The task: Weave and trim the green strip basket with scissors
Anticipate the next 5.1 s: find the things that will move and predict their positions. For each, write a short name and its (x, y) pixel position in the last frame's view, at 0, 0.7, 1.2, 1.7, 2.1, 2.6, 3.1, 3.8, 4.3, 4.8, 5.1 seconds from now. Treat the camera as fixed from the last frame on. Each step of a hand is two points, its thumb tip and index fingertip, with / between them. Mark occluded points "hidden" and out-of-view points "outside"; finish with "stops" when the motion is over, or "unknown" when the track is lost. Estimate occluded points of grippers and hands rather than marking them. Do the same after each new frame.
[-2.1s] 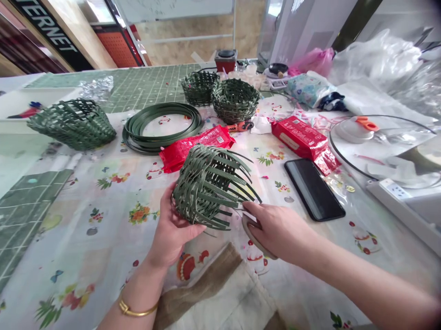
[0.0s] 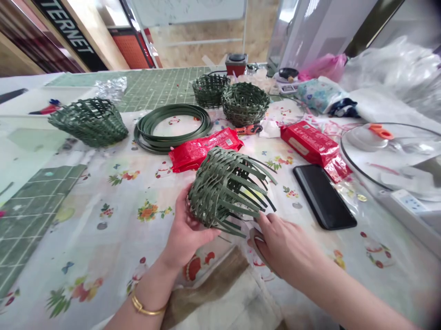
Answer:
unfinished green woven basket: (220, 189) (220, 189) (195, 174) (174, 165) (196, 176) (108, 149) (160, 162) (179, 168) (180, 169) (232, 193) (228, 190)
grey-handled scissors: (256, 235) (256, 234) (311, 221) (281, 194) (272, 197) (270, 250) stops
left hand: (221, 230)/(192, 186) (220, 230)/(191, 185) (192, 216)/(169, 183) (169, 210)/(111, 172) (176, 212)/(147, 182) (136, 184)/(134, 175) (157, 189)/(168, 182) (155, 198)/(182, 194) (176, 210)/(182, 193) (210, 258)/(192, 190) (203, 236)/(200, 191)
right hand: (259, 233)/(258, 226) (259, 227)/(256, 224) (288, 223)/(284, 197) (265, 189)/(266, 177) (278, 204)/(271, 189) (209, 262)/(190, 232) (263, 165)/(268, 161) (255, 162)/(253, 160) (252, 158)/(252, 157) (293, 191)/(264, 167) (279, 188)/(257, 171)

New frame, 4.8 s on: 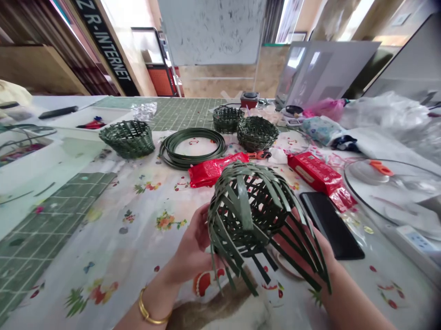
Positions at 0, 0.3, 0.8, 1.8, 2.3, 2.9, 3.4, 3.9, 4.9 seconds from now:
unfinished green woven basket: (249, 211) (246, 207) (237, 204) (246, 233) (237, 223) (233, 228) (233, 226) (233, 226) (238, 211)
left hand: (229, 267)/(214, 205) (223, 246)/(219, 206) (205, 220)/(208, 221) (211, 221)/(217, 210) (196, 211)/(204, 199) (193, 203)/(204, 197) (203, 201)/(208, 195) (196, 203)/(203, 194) (223, 236)/(211, 193)
right hand: (302, 213)/(276, 191) (290, 210)/(270, 194) (275, 218)/(265, 207) (284, 219)/(272, 201) (274, 227)/(269, 203) (275, 232)/(265, 205) (285, 224)/(268, 201) (254, 260)/(263, 201) (255, 235)/(266, 196)

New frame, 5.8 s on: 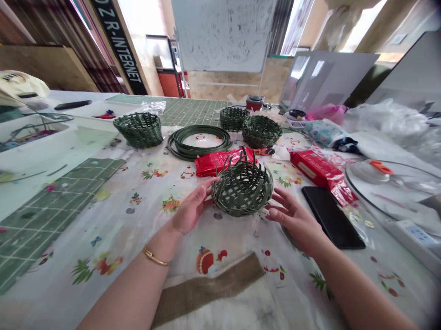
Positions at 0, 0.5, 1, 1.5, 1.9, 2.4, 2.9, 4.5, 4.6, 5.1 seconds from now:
unfinished green woven basket: (243, 188) (252, 187) (260, 192) (260, 198) (257, 198) (269, 194) (244, 206) (254, 196) (254, 196) (252, 190)
left hand: (203, 185)/(218, 178) (229, 223)/(219, 184) (219, 211)/(222, 182) (217, 217)/(220, 185) (220, 218)/(230, 186) (215, 204)/(225, 188) (203, 184)/(210, 183) (211, 185)/(221, 184) (212, 185)/(231, 195) (212, 195)/(221, 191)
right hand: (270, 207)/(271, 187) (272, 217)/(278, 183) (282, 222)/(293, 180) (284, 237)/(298, 184) (284, 227)/(289, 183) (294, 233)/(320, 174) (281, 241)/(284, 226) (271, 229)/(278, 229) (273, 227)/(273, 233) (270, 228)/(276, 233)

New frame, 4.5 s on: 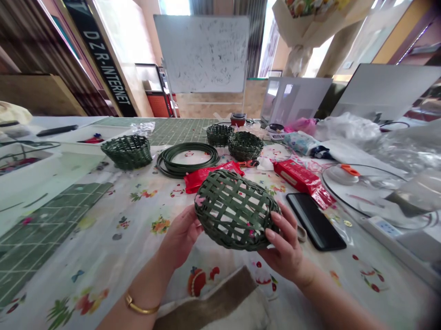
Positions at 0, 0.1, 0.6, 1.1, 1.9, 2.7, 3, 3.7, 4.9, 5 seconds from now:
unfinished green woven basket: (237, 209) (238, 209) (235, 204) (231, 207) (219, 210) (208, 205) (209, 205) (216, 212) (204, 212) (208, 211)
grey-handled scissors: (300, 233) (300, 233) (300, 233) (300, 233) (300, 233) (276, 235) (277, 213) (254, 234) (261, 246) (264, 252)
left hand: (198, 202)/(208, 200) (199, 202)/(218, 209) (199, 212)/(208, 207) unknown
right hand: (258, 239)/(259, 239) (260, 237)/(256, 243) (257, 239)/(258, 242) (262, 237)/(272, 220) (260, 238)/(256, 228) (281, 233)/(279, 227) (272, 220)/(270, 203) (251, 242)/(247, 212) (252, 242)/(245, 234) (249, 252)/(244, 245)

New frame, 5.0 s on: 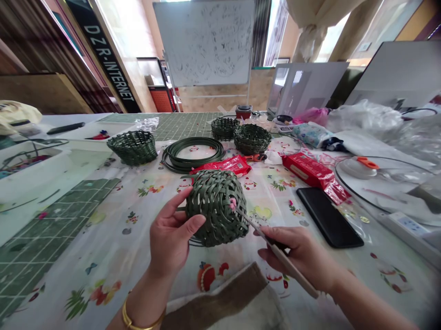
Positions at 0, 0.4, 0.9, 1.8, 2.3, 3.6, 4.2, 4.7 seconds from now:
grey-handled scissors: (277, 250) (277, 251) (273, 233) (274, 256) (274, 233) (275, 237) (270, 233) (273, 237)
right hand: (260, 250)/(254, 242) (266, 269)/(250, 248) (267, 237)/(264, 217) (277, 276)/(254, 258) (267, 238)/(265, 216) (261, 245)/(262, 222) (262, 238)/(261, 225) (261, 247)/(263, 223)

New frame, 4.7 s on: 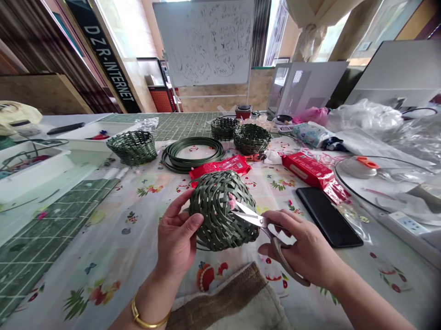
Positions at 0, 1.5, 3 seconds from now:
unfinished green woven basket: (223, 210) (223, 231) (223, 212)
grey-handled scissors: (272, 237) (282, 259) (290, 253)
left hand: (202, 213)/(191, 191) (195, 221)/(192, 196) (201, 216)/(190, 195)
right hand: (261, 246)/(262, 222) (283, 288)/(259, 247) (282, 274)/(260, 262)

